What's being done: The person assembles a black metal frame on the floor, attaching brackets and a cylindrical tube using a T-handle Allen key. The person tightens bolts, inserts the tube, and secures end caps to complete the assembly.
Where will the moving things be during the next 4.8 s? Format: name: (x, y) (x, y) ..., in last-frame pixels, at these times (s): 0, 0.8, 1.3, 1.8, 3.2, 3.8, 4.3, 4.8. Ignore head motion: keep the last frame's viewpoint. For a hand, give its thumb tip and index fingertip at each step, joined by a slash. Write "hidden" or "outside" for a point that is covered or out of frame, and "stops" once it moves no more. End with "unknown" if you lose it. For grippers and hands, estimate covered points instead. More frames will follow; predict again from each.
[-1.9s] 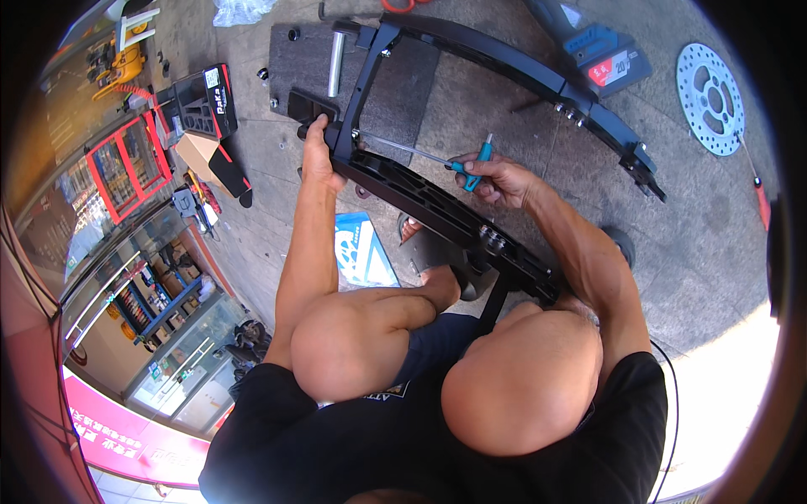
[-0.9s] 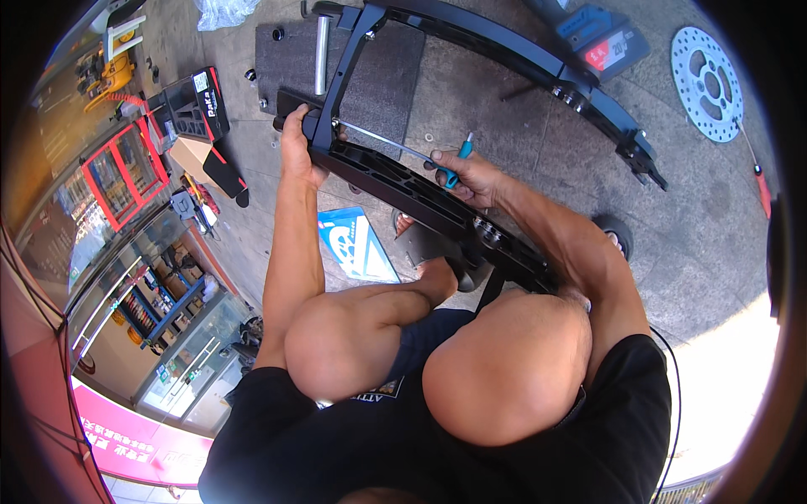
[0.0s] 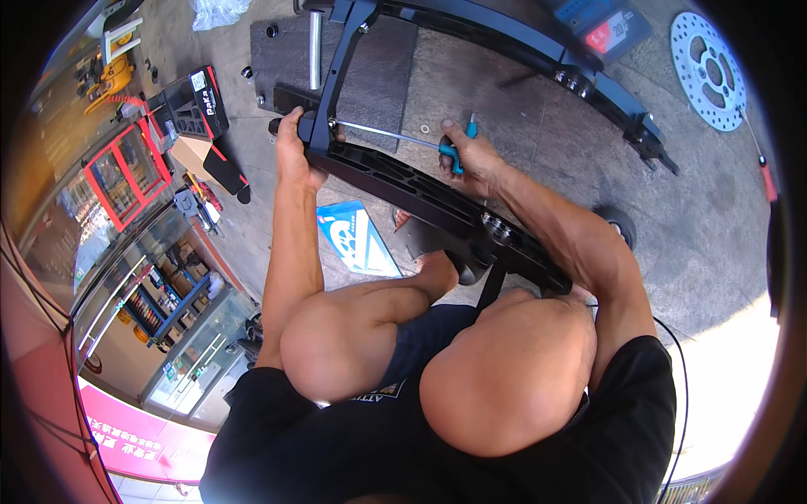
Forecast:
black metal swingarm frame: (338, 69) (335, 68) (334, 75) (335, 74) (348, 74) (393, 73) (386, 74) (382, 78)
teal T-handle Allen key: (419, 142) (411, 139) (420, 153) (422, 155) (442, 140) (477, 110) (499, 132) (499, 132)
left hand: (294, 107)/(323, 108) (298, 102)/(324, 107) (292, 100)/(326, 104) (292, 105)/(323, 106) (309, 106)/(342, 110) (343, 100)/(362, 106) (351, 115)/(374, 104) (360, 120)/(378, 105)
right hand: (442, 123)/(442, 146) (456, 167)/(429, 140) (444, 155)/(433, 152) (442, 151)/(427, 153) (485, 171)/(464, 143) (531, 146)/(503, 111) (553, 166)/(520, 128) (371, 18)/(367, 1)

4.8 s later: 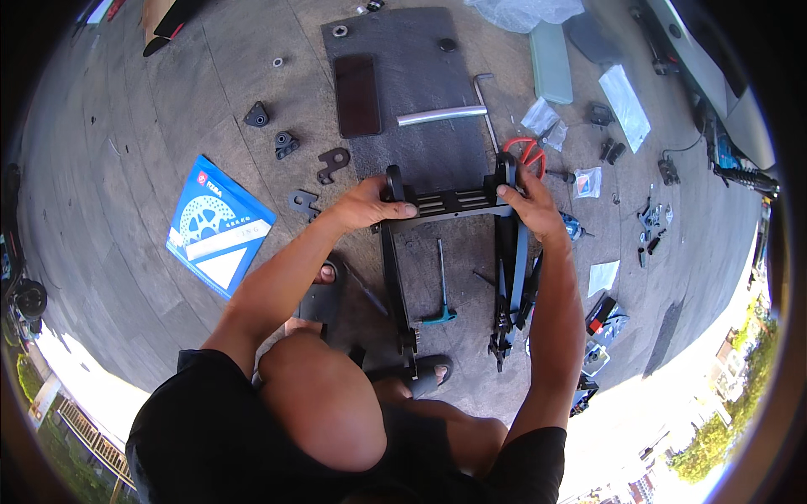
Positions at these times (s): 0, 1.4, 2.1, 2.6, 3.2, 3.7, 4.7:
silver metal tube: (441, 115) (462, 174) (459, 175) (455, 173) (449, 171) (448, 173) (440, 158)
left hand: (417, 213)/(407, 193) (439, 183)/(441, 172) (431, 184)/(433, 173) (437, 181)/(434, 172) (373, 174)/(381, 164) (393, 206)/(387, 182) (371, 178)/(370, 165)
right hand: (502, 185)/(506, 165) (499, 188)/(505, 161) (497, 190)/(503, 161) (492, 189)/(495, 163) (495, 185)/(499, 161) (496, 191)/(505, 173) (494, 159)/(488, 149)

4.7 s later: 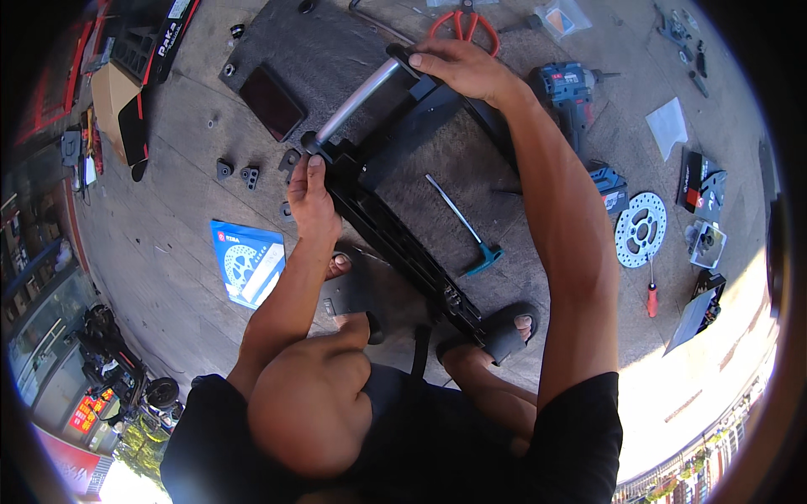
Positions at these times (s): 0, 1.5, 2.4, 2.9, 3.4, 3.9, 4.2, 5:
black metal swingarm frame: (397, 132) (388, 131) (407, 128) (431, 120) (477, 109) (452, 111) (455, 117) (432, 141)
silver metal tube: (357, 100) (349, 97) (383, 98) (410, 87) (459, 75) (436, 82) (440, 84) (418, 115)
black and silver end cap bushing: (237, 30) (237, 30) (237, 30) (237, 30) (237, 30) (237, 30) (237, 30) (237, 55)
left hand: (315, 160)/(315, 149) (309, 156)/(313, 149) (339, 152)/(343, 142) (364, 155)/(353, 141) (351, 168)/(346, 153) (295, 187)/(279, 177) (244, 166)/(225, 160) (260, 20)/(249, 19)
right hand: (410, 60)/(411, 56) (403, 60)/(403, 48) (448, 62)/(446, 56) (516, 88)/(514, 69) (565, 162)/(563, 135) (515, 97)/(512, 69) (538, 103)/(537, 77) (547, 156)/(554, 132)

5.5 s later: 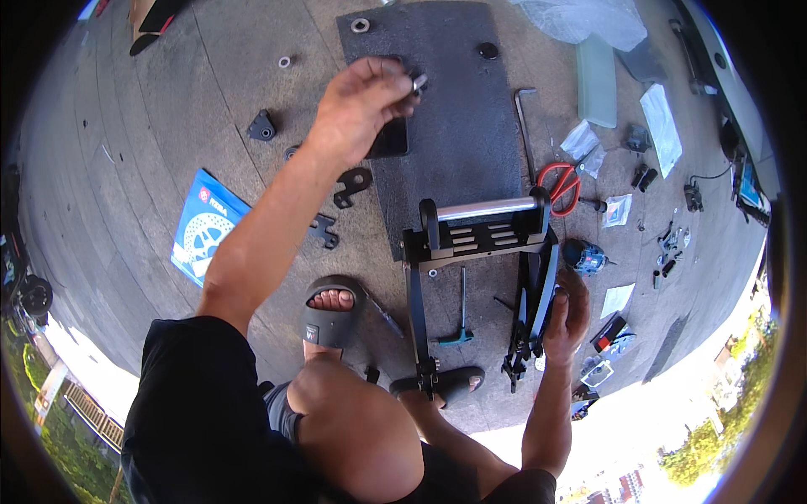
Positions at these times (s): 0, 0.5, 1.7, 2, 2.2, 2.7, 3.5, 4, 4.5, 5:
black metal swingarm frame: (483, 238) (504, 230) (501, 232) (497, 233) (493, 235) (489, 237) (483, 238) (476, 241) stops
silver metal tube: (485, 208) (512, 201) (509, 203) (506, 203) (504, 203) (495, 206) (489, 205) (484, 204) (477, 203) (477, 203)
black and silver end cap bushing: (417, 83) (421, 215) (434, 213) (434, 212) (434, 214) (426, 216) (423, 215) (420, 216) (408, 217) (406, 216)
left hand: (400, 85)/(401, 78) (423, 223)/(415, 216) (441, 221)/(441, 201) (431, 215)/(439, 197) (431, 212)/(448, 193) (425, 214)/(445, 194) (420, 216)/(438, 195) (414, 216)/(435, 195) (399, 213)/(426, 192) (397, 214)/(424, 193)
right hand: (565, 295)/(569, 274) (571, 210)/(570, 198) (556, 212)/(562, 201) (553, 212)/(559, 202) (551, 212)/(557, 202) (542, 216)/(550, 204) (536, 220)/(546, 202) (533, 218)/(544, 200) (531, 217)/(542, 201) (522, 208)/(532, 173)

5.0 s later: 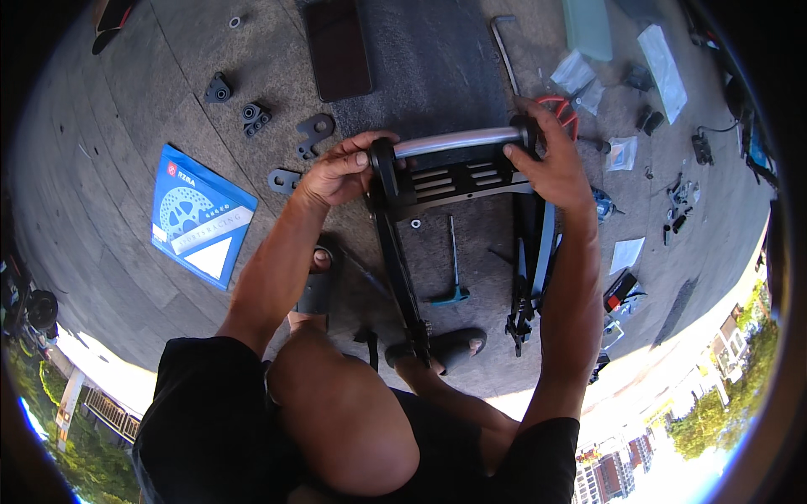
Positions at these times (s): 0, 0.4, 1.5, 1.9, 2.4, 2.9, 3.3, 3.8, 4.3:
black metal swingarm frame: (454, 183) (441, 184) (438, 185) (437, 187) (439, 188) (433, 201) (430, 200) stops
silver metal tube: (456, 140) (442, 145) (442, 147) (439, 147) (440, 148) (453, 150) stops
left hand: (362, 158)/(395, 134) (359, 159)/(394, 137) (368, 179)/(364, 148) (374, 181)/(370, 148) (369, 179)/(365, 151) (372, 184)/(365, 149) (374, 179)/(373, 150) stops
right hand: (511, 144)/(519, 104) (466, 150)/(451, 131) (468, 152)/(453, 136) (464, 151)/(450, 136) (466, 155)/(454, 141) (426, 172)/(413, 150) (414, 172)/(411, 155) (423, 169)/(414, 148) (420, 167)/(415, 149)

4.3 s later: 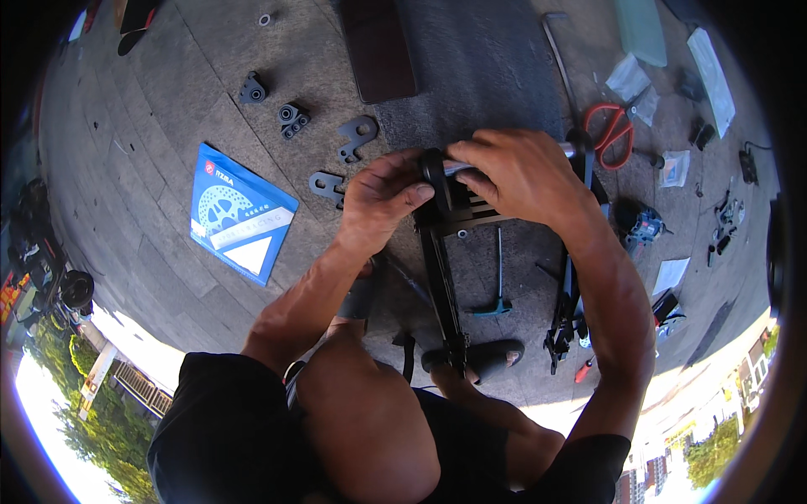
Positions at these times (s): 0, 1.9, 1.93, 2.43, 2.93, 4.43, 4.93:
black metal swingarm frame: (474, 209) (474, 216) (474, 216) (474, 208) (446, 224) (478, 207) (481, 204)
silver metal tube: (508, 157) (492, 142) (494, 144) (520, 157) (495, 162) (523, 195) (539, 200)
left hand: (425, 191)/(423, 156) (441, 200)/(424, 150) (443, 200)/(424, 150) (439, 202)/(419, 151) (435, 207)/(422, 151) (424, 205)/(413, 155) (421, 205)/(411, 154)
right hand: (468, 178)/(464, 158) (457, 149)/(443, 130) (459, 148)/(445, 130) (479, 168)/(471, 160) (449, 180)/(443, 157) (554, 201)/(564, 192) (573, 218)/(576, 210)

